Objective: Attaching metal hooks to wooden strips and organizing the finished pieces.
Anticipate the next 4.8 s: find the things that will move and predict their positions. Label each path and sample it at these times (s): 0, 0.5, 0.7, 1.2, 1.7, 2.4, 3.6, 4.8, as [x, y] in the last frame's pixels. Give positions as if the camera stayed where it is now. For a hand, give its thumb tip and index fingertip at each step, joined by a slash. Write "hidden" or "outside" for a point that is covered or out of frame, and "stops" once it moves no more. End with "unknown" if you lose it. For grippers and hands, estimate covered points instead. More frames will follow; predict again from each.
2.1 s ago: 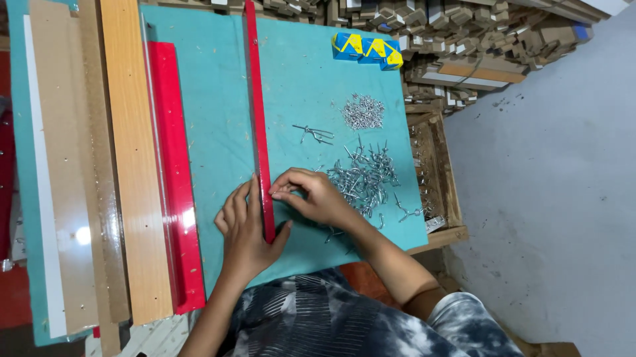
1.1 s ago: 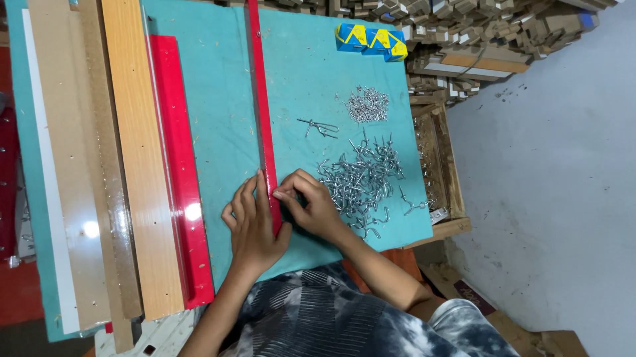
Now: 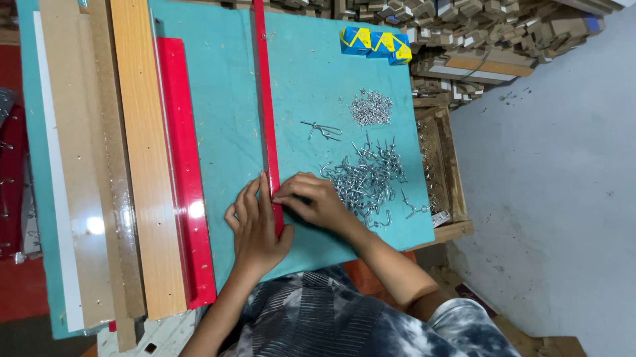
right hand: [273, 201]/[273, 199] [274, 203]/[281, 202] [275, 205]/[272, 201] [272, 204]/[276, 202] [275, 214]/[275, 201] [275, 202]/[288, 204] [278, 210]/[274, 196] [278, 204]/[271, 198]

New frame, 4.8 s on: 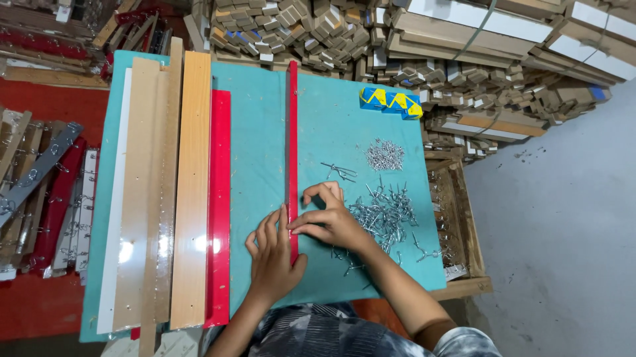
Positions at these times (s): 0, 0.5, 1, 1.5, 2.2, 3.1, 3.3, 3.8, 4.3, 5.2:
left hand: [300, 254]/[285, 207] [303, 252]/[284, 208] [300, 255]/[284, 208] [301, 254]/[284, 208] [302, 253]/[284, 208] [303, 251]/[285, 210] [300, 253]/[285, 210] [300, 253]/[285, 211] [300, 253]/[286, 210] [286, 244]/[267, 205]
right hand: [295, 232]/[289, 226] [289, 228]/[299, 232] [296, 233]/[294, 227] [292, 235]/[289, 224] [291, 227]/[302, 230] [294, 224]/[303, 227] [292, 227]/[300, 224] [292, 220]/[294, 223] [291, 232]/[303, 226] [347, 180]/[348, 184]

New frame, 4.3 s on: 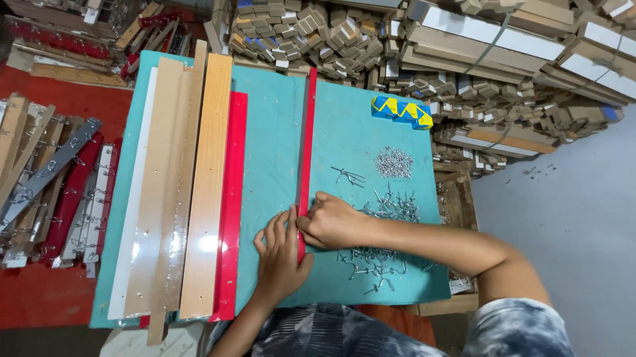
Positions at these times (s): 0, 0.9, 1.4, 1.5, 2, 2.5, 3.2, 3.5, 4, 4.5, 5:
long red wooden strip: [306, 166] [297, 160] stops
metal double hook with bolt: [346, 176] [346, 176] [346, 174] [343, 173] [317, 155] [316, 154] [305, 154] stops
metal double hook with bolt: hidden hidden hidden hidden hidden hidden hidden hidden hidden [347, 189] [314, 207]
left hand: [306, 253]/[295, 209] [294, 243]/[277, 203] [299, 245]/[284, 204] [301, 246]/[284, 204] [298, 249]/[283, 202] stops
right hand: [299, 230]/[311, 226] [357, 183]/[357, 187] [350, 183]/[350, 181] [339, 182]/[341, 170] [306, 155]/[308, 149] [308, 154]/[310, 150] [297, 160]/[302, 155] [294, 163]/[300, 160] [353, 211]/[348, 202] [344, 192]/[344, 190] [310, 209]/[307, 204]

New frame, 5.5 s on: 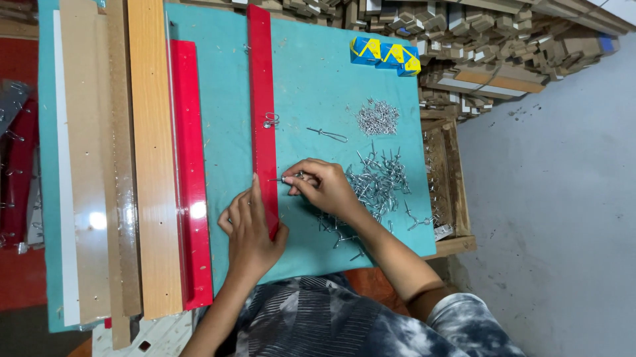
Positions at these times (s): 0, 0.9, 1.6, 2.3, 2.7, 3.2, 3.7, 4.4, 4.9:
metal double hook with bolt: [290, 178] [289, 175] [277, 180] stops
metal double hook with bolt: hidden hidden hidden hidden [358, 175] [343, 186] [298, 224] [294, 226] [285, 233]
left hand: [276, 226]/[254, 177] [276, 225]/[254, 177] [277, 226]/[255, 178] [284, 229]/[255, 177] [296, 238]/[258, 177] [294, 233]/[265, 178] [286, 235]/[265, 179] [284, 233]/[265, 179] [269, 239]/[263, 180]
right hand: [289, 179]/[284, 175] [288, 180]/[285, 176] [277, 179]/[275, 176] [330, 180]/[329, 167] [355, 182]/[357, 169] [342, 182]/[339, 178] [290, 234]/[289, 222] [294, 228]/[290, 224] [281, 232]/[268, 225]

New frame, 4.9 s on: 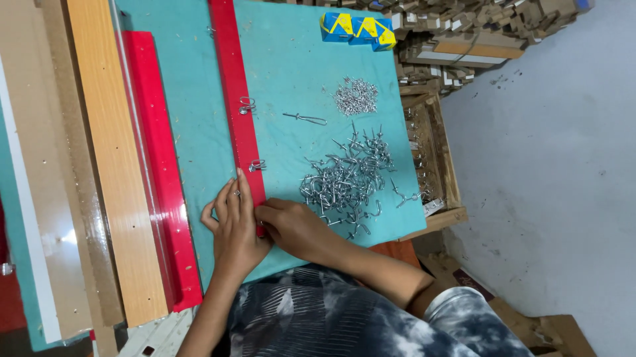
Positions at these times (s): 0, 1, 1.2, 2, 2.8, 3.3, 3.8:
metal double hook with bolt: [270, 224] [254, 238] stops
metal double hook with bolt: hidden [329, 131] [298, 97] [245, 50] [244, 52] [244, 52] [239, 52]
metal double hook with bolt: hidden hidden [307, 85] [271, 40] [271, 42] [272, 43] [263, 44]
left hand: [255, 232]/[240, 173] [269, 225]/[225, 175] [265, 222]/[226, 173] stops
right hand: [266, 224]/[252, 219] [324, 147]/[340, 138] [299, 104]/[312, 94] [255, 43]/[246, 36] [257, 45]/[248, 41] [256, 47]/[247, 42] [248, 47]/[241, 47]

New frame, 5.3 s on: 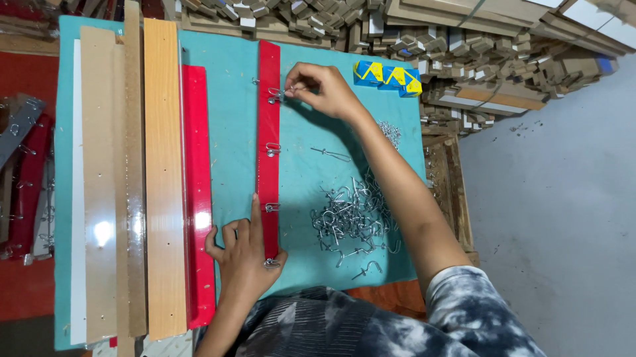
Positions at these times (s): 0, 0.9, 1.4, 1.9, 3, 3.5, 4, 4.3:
metal double hook with bolt: hidden hidden hidden [275, 125] [284, 57] [285, 54] [274, 55] [275, 56]
right hand: [292, 91]/[290, 89] [275, 100]/[277, 88] [277, 104]/[293, 109] [276, 121]/[276, 124] [285, 42]/[295, 50] [285, 41]/[294, 49] [274, 48]/[282, 51] [269, 46]/[282, 52]

